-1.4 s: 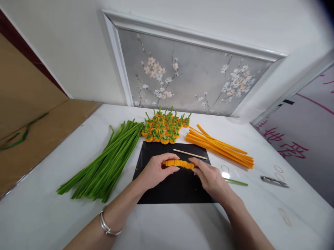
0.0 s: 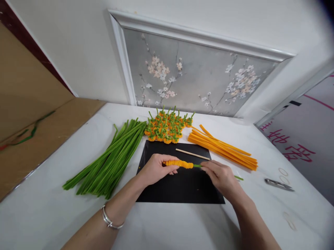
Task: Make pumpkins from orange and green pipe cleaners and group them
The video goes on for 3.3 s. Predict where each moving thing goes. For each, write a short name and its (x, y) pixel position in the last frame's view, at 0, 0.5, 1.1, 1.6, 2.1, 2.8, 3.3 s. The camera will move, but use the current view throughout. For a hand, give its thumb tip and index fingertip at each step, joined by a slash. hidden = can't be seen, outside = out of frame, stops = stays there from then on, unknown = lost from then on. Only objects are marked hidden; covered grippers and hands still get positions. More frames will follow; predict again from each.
coiled orange pipe cleaner: (180, 163) (182, 165) (181, 164) (186, 188) (180, 171) (183, 167) (189, 165)
green pipe cleaner: (199, 166) (200, 165) (200, 166) (198, 171) (193, 171) (200, 167) (205, 166)
left hand: (179, 167)/(182, 163) (181, 169)/(183, 164) (181, 168)/(184, 162) (186, 177)/(189, 161) (189, 176)/(191, 172) (184, 171)/(187, 166) (183, 172)/(185, 158)
right hand: (203, 167)/(199, 165) (207, 166)/(201, 165) (201, 168)/(196, 163) (199, 170)/(195, 173) (198, 171)/(191, 173) (203, 167)/(198, 167) (204, 167)/(200, 163)

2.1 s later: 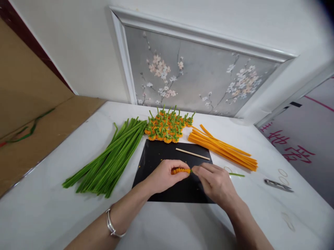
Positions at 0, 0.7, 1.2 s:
coiled orange pipe cleaner: (181, 171) (183, 167) (189, 165)
green pipe cleaner: (194, 171) (200, 167) (205, 166)
left hand: (189, 176)/(191, 172) (184, 170)/(187, 165) (184, 171)/(185, 158)
right hand: (199, 170)/(192, 172) (204, 167)/(199, 167) (205, 166)/(200, 163)

